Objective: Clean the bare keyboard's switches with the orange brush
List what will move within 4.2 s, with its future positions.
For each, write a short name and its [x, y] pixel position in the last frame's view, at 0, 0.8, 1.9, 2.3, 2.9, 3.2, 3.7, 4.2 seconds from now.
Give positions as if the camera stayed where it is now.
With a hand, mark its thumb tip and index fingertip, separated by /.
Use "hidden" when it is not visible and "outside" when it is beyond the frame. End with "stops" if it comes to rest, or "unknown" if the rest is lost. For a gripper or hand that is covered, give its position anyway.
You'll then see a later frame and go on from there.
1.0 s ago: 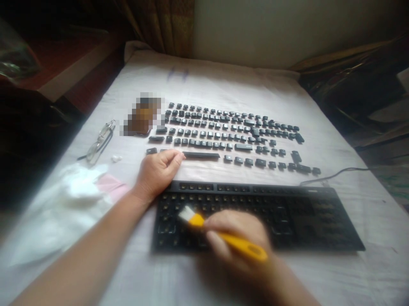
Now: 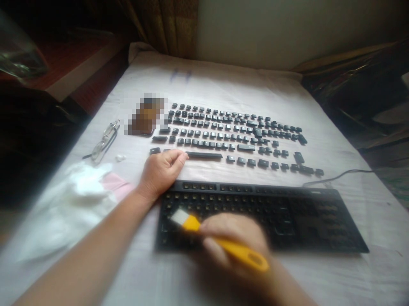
orange brush with white bristles: [219, 241] [201, 237] [209, 235] [246, 228] [225, 238] [217, 244] [217, 241] [213, 241]
right hand: [205, 237]/[199, 238] [191, 235]/[183, 236] [203, 230]/[190, 232] [229, 228]/[225, 221] [217, 232]/[208, 238] [209, 237]/[200, 244] [213, 235]/[203, 240] [205, 237]/[197, 239]

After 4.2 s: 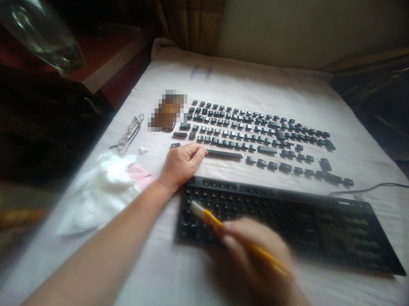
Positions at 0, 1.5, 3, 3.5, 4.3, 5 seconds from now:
orange brush with white bristles: [239, 239] [289, 238] [258, 237] [263, 240] [284, 245] [269, 242]
right hand: [230, 234]/[224, 235] [267, 226]/[259, 227] [241, 226]/[239, 234] [245, 228]/[242, 236] [261, 230]/[256, 240] [252, 228]/[249, 240]

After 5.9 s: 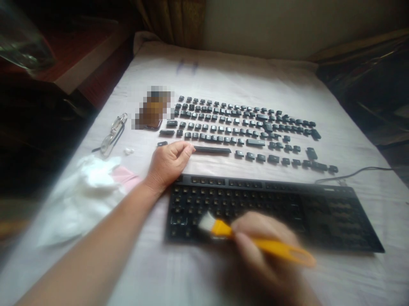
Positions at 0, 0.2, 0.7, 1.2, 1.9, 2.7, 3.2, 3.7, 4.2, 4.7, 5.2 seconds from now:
orange brush with white bristles: [256, 242] [267, 239] [253, 244] [284, 242] [278, 243] [282, 244] [293, 239] [280, 234] [281, 231] [315, 228] [305, 239]
right hand: [241, 228]/[238, 242] [246, 226]/[243, 237] [238, 231]/[237, 246] [258, 223]/[259, 238] [254, 225]/[254, 241] [258, 227]/[257, 245] [273, 225]/[267, 230] [265, 226]/[257, 229] [269, 223]/[262, 228] [299, 220]/[286, 215] [285, 229]/[276, 230]

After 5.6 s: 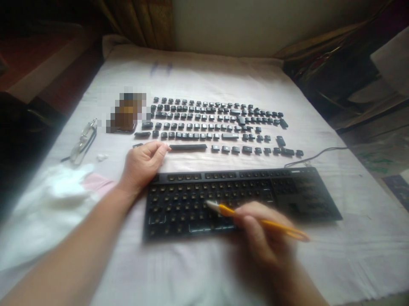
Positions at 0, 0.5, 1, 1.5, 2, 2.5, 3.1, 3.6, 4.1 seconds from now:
orange brush with white bristles: [257, 221] [258, 221] [263, 227] [258, 228] [273, 216] [286, 218] [280, 217] [271, 216] [286, 219]
right hand: [245, 217]/[237, 219] [247, 216]/[240, 219] [251, 222]/[241, 224] [247, 223]/[237, 225] [259, 208]/[251, 211] [268, 210]/[258, 211] [264, 210]/[255, 209] [261, 210]/[253, 209] [272, 213]/[268, 206]

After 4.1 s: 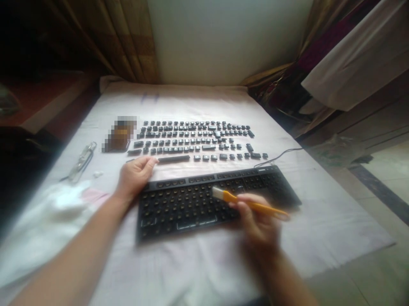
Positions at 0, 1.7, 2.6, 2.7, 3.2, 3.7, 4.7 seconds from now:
orange brush with white bristles: [251, 205] [256, 200] [250, 190] [258, 192] [258, 201] [262, 204] [267, 203]
right hand: [241, 202]/[238, 197] [252, 201]/[244, 199] [243, 190]/[240, 193] [246, 191]/[242, 195] [241, 193]/[239, 203] [243, 192]/[243, 207] [248, 196]/[247, 201]

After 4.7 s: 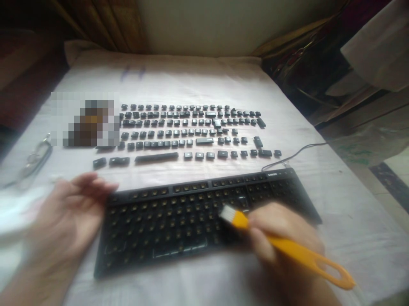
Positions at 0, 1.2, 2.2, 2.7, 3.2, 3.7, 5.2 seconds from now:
orange brush with white bristles: [283, 245] [290, 235] [278, 235] [279, 233] [283, 224] [286, 217] [327, 209]
right hand: [252, 224]/[250, 234] [262, 218]/[259, 230] [255, 220]/[252, 234] [252, 221]/[251, 233] unknown

